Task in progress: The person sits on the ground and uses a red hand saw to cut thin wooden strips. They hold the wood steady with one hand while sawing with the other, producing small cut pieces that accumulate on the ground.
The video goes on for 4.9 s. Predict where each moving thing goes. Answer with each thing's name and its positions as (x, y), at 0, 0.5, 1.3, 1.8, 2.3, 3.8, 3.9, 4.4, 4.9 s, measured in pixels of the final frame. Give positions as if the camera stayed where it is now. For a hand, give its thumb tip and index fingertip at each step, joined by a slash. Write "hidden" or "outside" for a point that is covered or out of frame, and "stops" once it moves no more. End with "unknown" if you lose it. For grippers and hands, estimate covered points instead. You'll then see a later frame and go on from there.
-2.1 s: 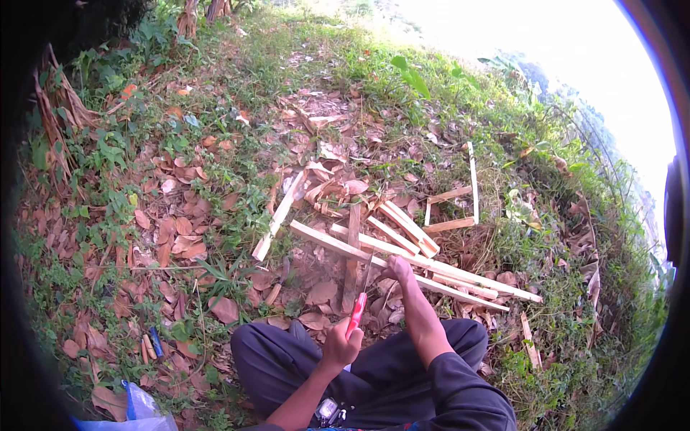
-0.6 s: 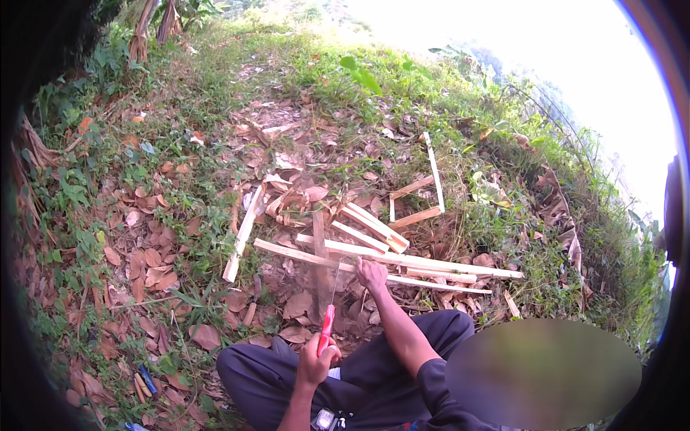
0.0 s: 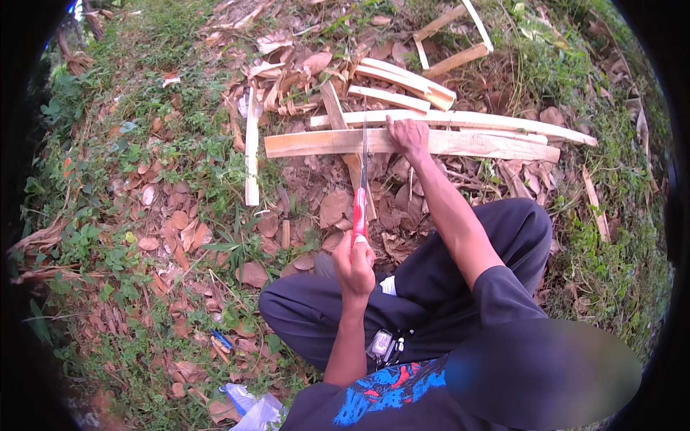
red-handled hand saw: (362, 183) (361, 164) (364, 192) (360, 175) (367, 199) (371, 161) (362, 170) (368, 202) (361, 163)
left hand: (358, 234)/(366, 251) (352, 212)/(358, 224) (359, 249)/(368, 244) (340, 227)/(351, 229) (358, 255)/(370, 259) (365, 208)/(371, 214) (358, 220)/(365, 229) (363, 261)/(373, 253) (358, 216)/(364, 213)
right hand: (388, 118)/(401, 133) (391, 116)/(397, 131) (389, 113)/(399, 131) (390, 115)/(399, 135) (391, 117)/(400, 136) (401, 121)/(403, 121) (387, 123)/(389, 125) (392, 119)/(397, 122) (389, 122)/(390, 121)

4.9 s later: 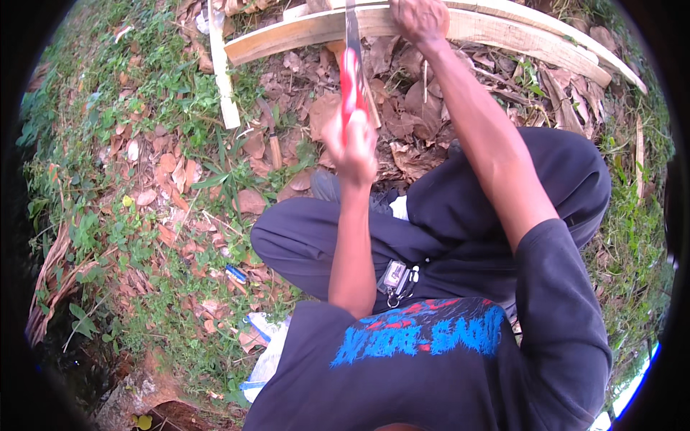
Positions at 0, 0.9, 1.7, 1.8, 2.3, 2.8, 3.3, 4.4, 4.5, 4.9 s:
red-handled hand saw: (354, 59) (353, 48) (355, 66) (357, 66) (362, 109) (367, 123) (363, 76) (349, 56) (284, 106) (218, 199)
long wide wooden plank: (425, 23) (427, 18) (438, 24) (437, 22) (432, 32) (433, 31) (434, 30) (447, 29) (437, 30) (443, 52)
left hand: (354, 133)/(363, 126) (355, 113)/(362, 125) (355, 134)/(362, 147) (356, 135)/(363, 148) (361, 180)/(375, 186) (362, 201)/(379, 198) (342, 187)/(343, 171) (332, 128)/(343, 149) (277, 213)/(297, 221) (247, 247)/(261, 247)
right hand: (395, 4)/(397, 3) outside/(405, 1) (395, 30)/(405, 7) (388, 24)/(402, 7) outside/(414, 24) outside/(413, 24) (401, 6)/(409, 19) outside/(405, 10) (381, 8)/(400, 13) (413, 53)/(406, 31)

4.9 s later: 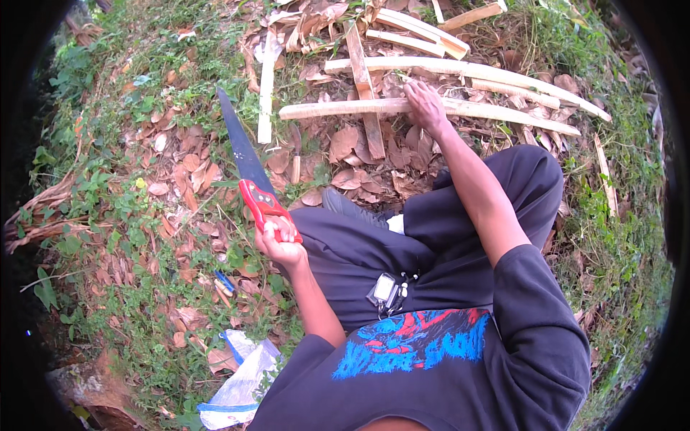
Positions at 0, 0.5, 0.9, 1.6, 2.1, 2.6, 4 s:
red-handled hand saw: (252, 176) (262, 172) (282, 152) (355, 122) (358, 102) (355, 153) (352, 107)
long wide wooden plank: (433, 107) (430, 103) (427, 81) (426, 89) (422, 85) (425, 90) (436, 86)
left hand: (264, 224)/(275, 229) (271, 226)/(281, 227) (285, 211)/(298, 216) (343, 171)/(349, 180) (346, 157)/(351, 163) (345, 188)/(359, 185) (335, 168)/(332, 164)
right hand: (412, 108)/(408, 89) (405, 115)/(412, 84) (392, 85)/(407, 69) (410, 74)/(405, 67) (406, 68)/(412, 75) (408, 68)/(415, 76) (405, 69)/(405, 74)

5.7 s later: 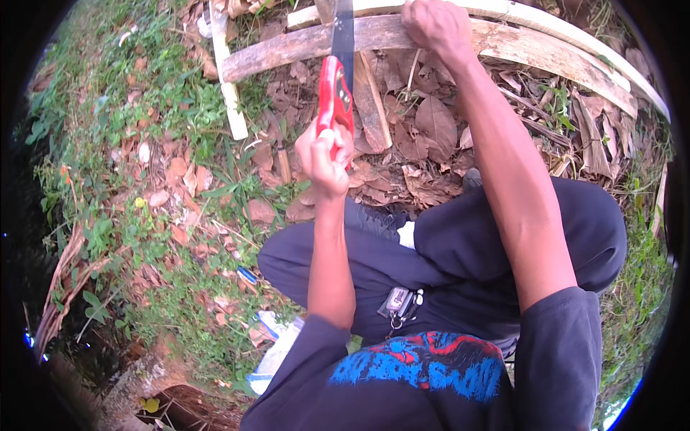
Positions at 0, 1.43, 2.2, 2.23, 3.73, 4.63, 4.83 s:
red-handled hand saw: (340, 65) (347, 155) (344, 145) (342, 110) (349, 151) (350, 173) (352, 107)
long wide wooden plank: (442, 33) (425, 33) (424, 31) (422, 31) (422, 30) (418, 26) (421, 23)
left hand: (338, 169)/(332, 151) (343, 242)/(351, 245) (345, 227)/(351, 226) (349, 209)/(351, 207) (347, 210)/(357, 195) (350, 225)/(361, 201) (357, 187)/(370, 177)
right hand: (406, 23)/(408, 32) (418, 12)/(433, 27) (409, 7)/(426, 23) (407, 7)/(425, 23) (412, 8)/(423, 19) (414, 7)/(427, 17) (417, 6)/(429, 14)

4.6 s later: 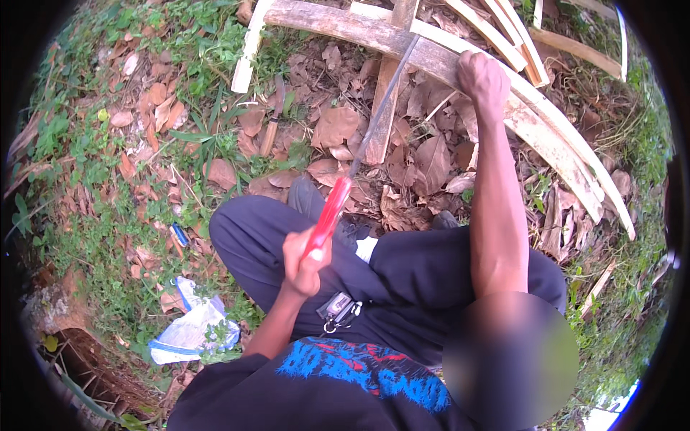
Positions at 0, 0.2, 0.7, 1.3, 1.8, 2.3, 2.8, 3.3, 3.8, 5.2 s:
red-handled hand saw: (353, 172) (386, 112) (368, 143) (170, 127) (186, 132) (192, 130) (205, 112) (230, 98) (229, 106) (400, 89)
long wide wooden plank: (464, 73) (467, 72) (468, 71) (475, 91) (474, 92) (493, 80) (488, 57) (495, 76) (492, 67) (482, 77)
left hand: (334, 223)/(349, 203) (357, 188)/(367, 183) (333, 217)/(346, 209) (189, 191)/(209, 188) (179, 169)/(210, 172) (181, 174)/(209, 173) (186, 179)/(214, 181) (196, 178)/(226, 177) (197, 183)/(227, 183) (358, 162)/(365, 169)
right hand: (471, 57)/(475, 71) (473, 57)/(478, 69) (475, 50)/(479, 59) (472, 74)/(481, 84) (467, 104)/(476, 79) (484, 68)/(499, 80) (470, 36)/(486, 43) (493, 46)/(494, 64) (489, 39)/(495, 43) (472, 33)/(475, 50)

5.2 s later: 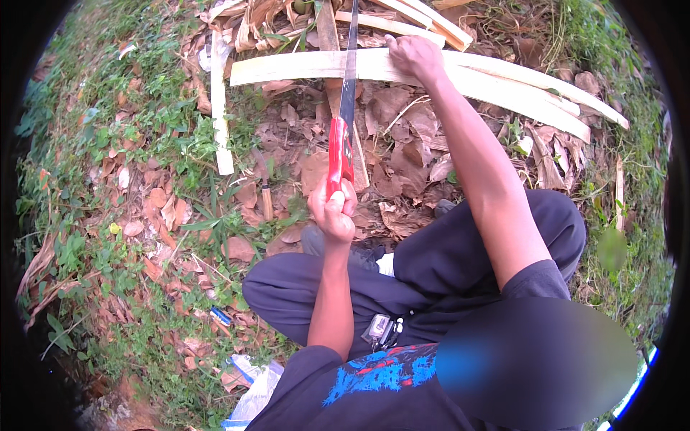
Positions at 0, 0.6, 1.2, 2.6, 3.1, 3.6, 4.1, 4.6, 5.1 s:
red-handled hand saw: (344, 119) (337, 122) (357, 107) (348, 107) (344, 109) (345, 107) (362, 110) (352, 119) (359, 132)
long wide wooden plank: (418, 70) (426, 71) (510, 113) (496, 95) (493, 92) (487, 85) (489, 82) (445, 78) (425, 73)
left hand: (336, 191)/(347, 195) (317, 186)/(334, 194) (340, 152)/(352, 153) (340, 152)/(350, 148) (338, 152)/(348, 148) (338, 150)/(348, 145) (352, 154)/(358, 151) (355, 174)/(361, 178) (357, 178)/(368, 185)
right hand: (390, 37)/(402, 51) (386, 52)/(387, 51) (542, 145)/(547, 139) (519, 121)/(524, 109) (512, 121)/(518, 106) (507, 112)/(512, 102) (527, 115)/(529, 111) (465, 72)/(472, 71) (392, 59)/(408, 49)

